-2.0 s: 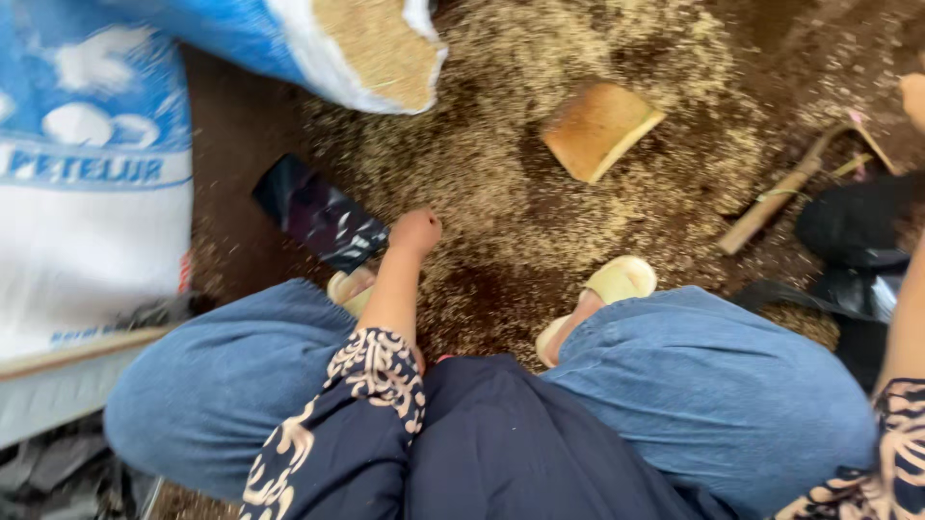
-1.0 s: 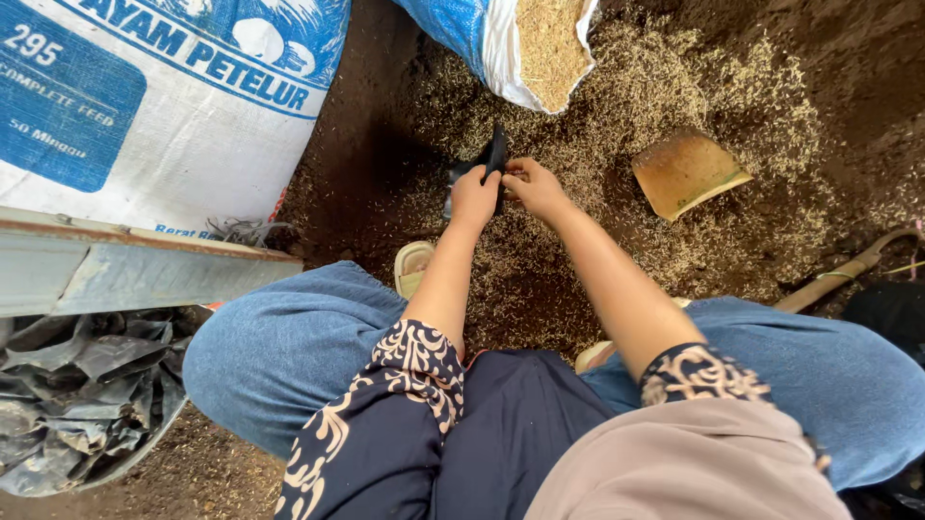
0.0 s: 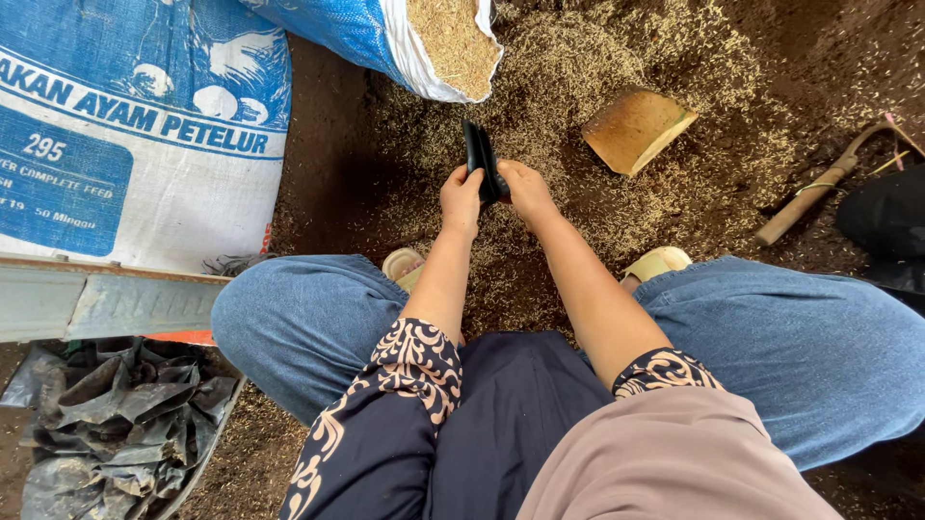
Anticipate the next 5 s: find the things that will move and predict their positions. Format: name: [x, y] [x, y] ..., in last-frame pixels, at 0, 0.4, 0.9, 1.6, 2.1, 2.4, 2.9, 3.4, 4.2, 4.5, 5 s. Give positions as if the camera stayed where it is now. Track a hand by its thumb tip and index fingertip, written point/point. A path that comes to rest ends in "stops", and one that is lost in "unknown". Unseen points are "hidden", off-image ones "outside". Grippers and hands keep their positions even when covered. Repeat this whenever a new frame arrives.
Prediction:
flat black plastic polybags: [483, 159] [484, 164] [478, 165] [478, 167] [480, 168] [487, 173] [500, 162] [515, 177] [494, 179] [501, 206] [507, 206]
black plastic planting bag: hidden hidden hidden hidden hidden hidden hidden hidden [562, 166] [549, 202] [590, 198]
left hand: [480, 168]/[485, 164] [480, 170]/[478, 165] [476, 169]/[475, 165] [477, 172]/[478, 168] [480, 175]/[481, 172] [481, 166]/[482, 172] [491, 170]/[490, 162] [478, 164]/[485, 171] [460, 182]/[457, 187] [465, 231]/[461, 214] [513, 198]/[504, 194]
right hand: [500, 164]/[492, 162] [501, 161]/[494, 168] [495, 170]/[490, 163] [496, 169]/[491, 170] [491, 167]/[493, 176] [498, 175]/[499, 174] [524, 153]/[526, 155] [559, 147]/[565, 155] [593, 139]/[594, 140] [575, 189]/[583, 155] [527, 191]/[535, 178]

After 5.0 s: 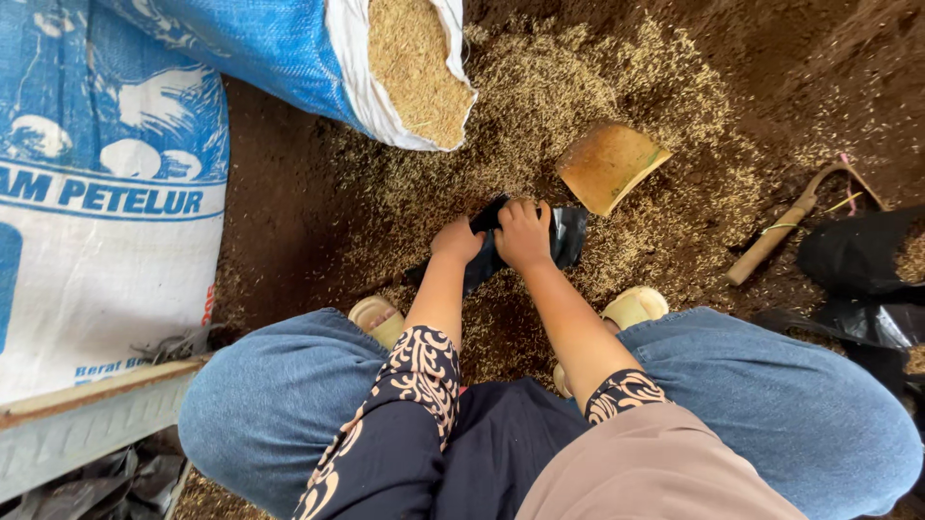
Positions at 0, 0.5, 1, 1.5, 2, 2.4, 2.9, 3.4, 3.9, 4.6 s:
flat black plastic polybags: [477, 243] [487, 216] [317, 235] [334, 242] stops
black plastic planting bag: [562, 235] [585, 226] [518, 194] [520, 202] [517, 209] [508, 209] [512, 177] [494, 151] [513, 163] [476, 200]
left hand: [483, 234]/[472, 228] [467, 184]/[458, 184] [364, 205]/[343, 191] [513, 184]/[513, 174] [503, 180]/[509, 178] [498, 185]/[502, 180] [468, 187]/[469, 192] [489, 205]/[486, 208] [486, 208]/[478, 204] [458, 195]/[458, 198]
right hand: [497, 228]/[505, 214] [569, 170]/[577, 181] [540, 159]/[538, 163] [523, 164]/[518, 157] [519, 173]/[516, 162] [510, 178]/[508, 171] [546, 172]/[549, 172] [503, 199]/[524, 210] [520, 204]/[529, 193] [503, 236]/[482, 211]

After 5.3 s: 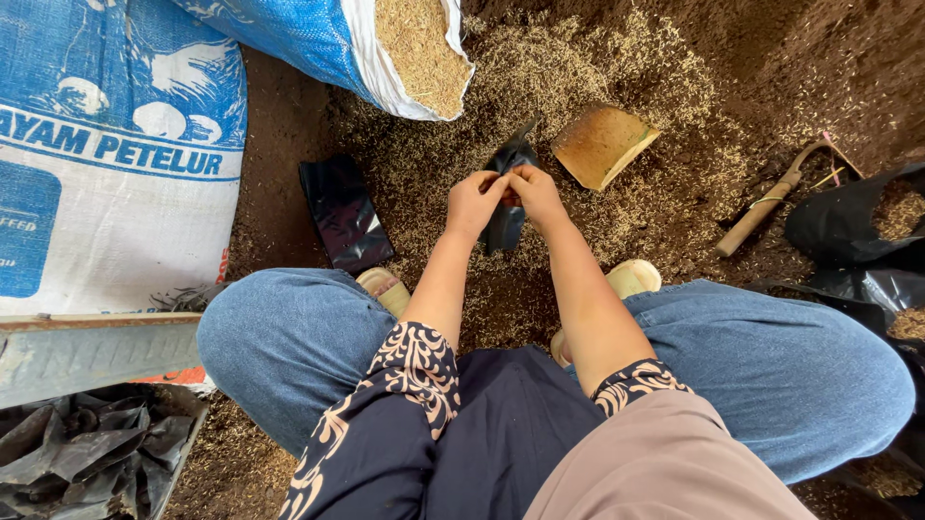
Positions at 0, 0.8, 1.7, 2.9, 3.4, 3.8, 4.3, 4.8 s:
black plastic planting bag: [509, 188] [500, 213] [510, 170] [508, 174] [511, 188] [496, 187] [517, 192] [520, 170]
left hand: [503, 181]/[499, 179] [475, 171]/[473, 181] [489, 177]/[478, 187] [443, 174]/[443, 173] [506, 194]/[492, 156] [469, 175]/[466, 162] [470, 172]/[474, 164] [522, 210]/[535, 172]
right hand: [509, 176]/[506, 181] [517, 170]/[519, 172] [522, 181]/[528, 181] [574, 168]/[577, 164] [530, 181]/[525, 172] [522, 161]/[517, 154] [511, 206]/[517, 193] [564, 156]/[526, 152]

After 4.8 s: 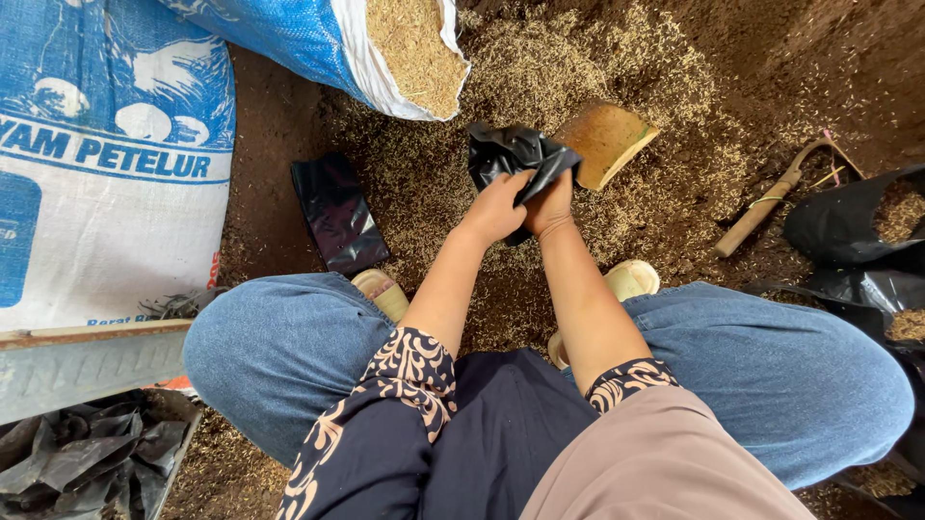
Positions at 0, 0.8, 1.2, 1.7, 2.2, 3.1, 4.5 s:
black plastic planting bag: [517, 166] [509, 174] [510, 175] [530, 172] [524, 166] [537, 158] [500, 177]
left hand: [519, 207]/[533, 168] [481, 171]/[480, 164] [481, 160]/[478, 158] [488, 167]/[491, 169] [478, 167]/[483, 174] [486, 146]/[482, 147] [454, 160]/[450, 161]
right hand: [562, 152]/[524, 147] [512, 185]/[509, 167] [510, 179]/[501, 184] [517, 180]/[514, 173] [513, 177]/[510, 168] [547, 142]/[539, 137] [518, 181]/[508, 177]

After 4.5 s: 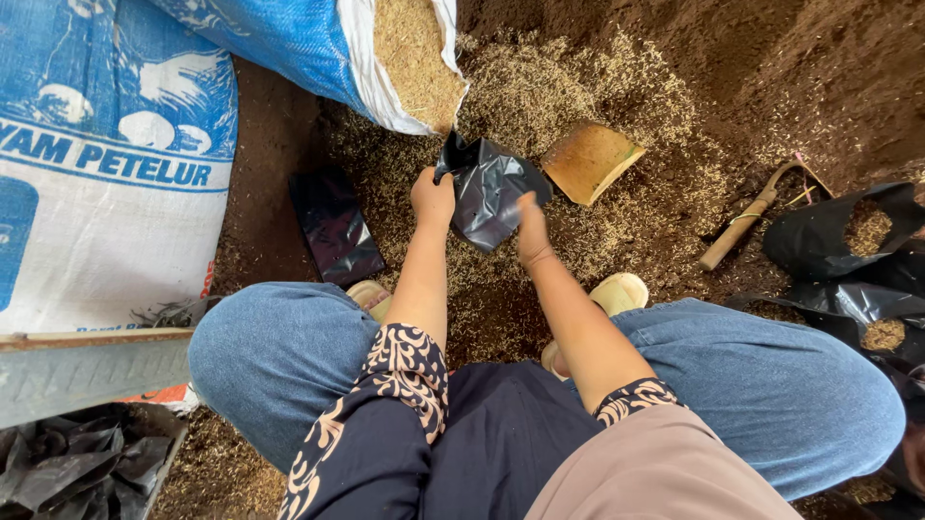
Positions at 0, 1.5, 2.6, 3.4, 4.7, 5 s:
black plastic planting bag: [493, 192] [495, 195] [492, 216] [518, 206] stops
curved yellow-brown scoop: [591, 162] [591, 162] [591, 162] [593, 162] [563, 133] [574, 151]
left hand: [448, 175]/[445, 176] [456, 191]/[454, 188] [459, 219]/[453, 167] [442, 159]/[443, 181] [540, 126]/[528, 123] [553, 139]/[538, 127]
right hand: [511, 195]/[501, 191] [505, 209]/[510, 206] [472, 200]/[474, 214] [600, 179]/[615, 175] [556, 158]/[578, 142] [562, 159]/[573, 159]

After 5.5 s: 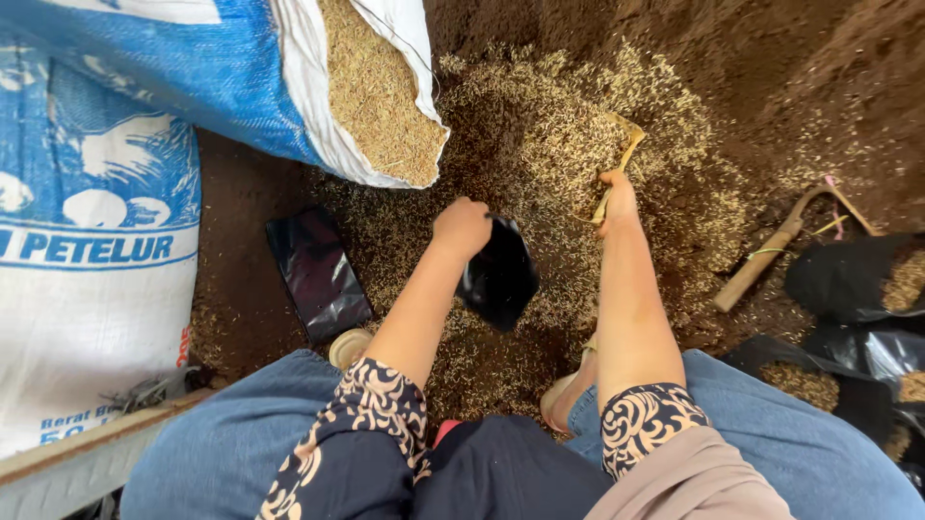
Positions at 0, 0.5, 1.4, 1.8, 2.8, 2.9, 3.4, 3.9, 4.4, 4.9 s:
black plastic planting bag: [496, 270] [511, 254] [474, 252] [467, 272] [486, 248] [486, 248] [486, 248] [486, 248] [487, 249] [497, 287]
curved yellow-brown scoop: [604, 166] [591, 217] [533, 231] [492, 228] [566, 202] [562, 196] [550, 171] [566, 163] [565, 212] [558, 234]
left hand: [486, 219]/[483, 216] [488, 204]/[481, 208] [479, 257]/[474, 249] [440, 258]/[423, 231] [447, 184]/[414, 181] [456, 177]/[437, 180] [490, 161]/[483, 159] [478, 230]/[466, 186] [468, 189]/[462, 196] [513, 228]/[508, 228]
right hand: [601, 174]/[600, 181] [626, 217]/[622, 217] [514, 241]/[573, 222] [479, 252]/[517, 191] [579, 211]/[609, 185] [576, 206]/[605, 178] [546, 190]/[567, 171] [570, 175]/[573, 167] [592, 208]/[608, 206] [564, 217]/[570, 230]

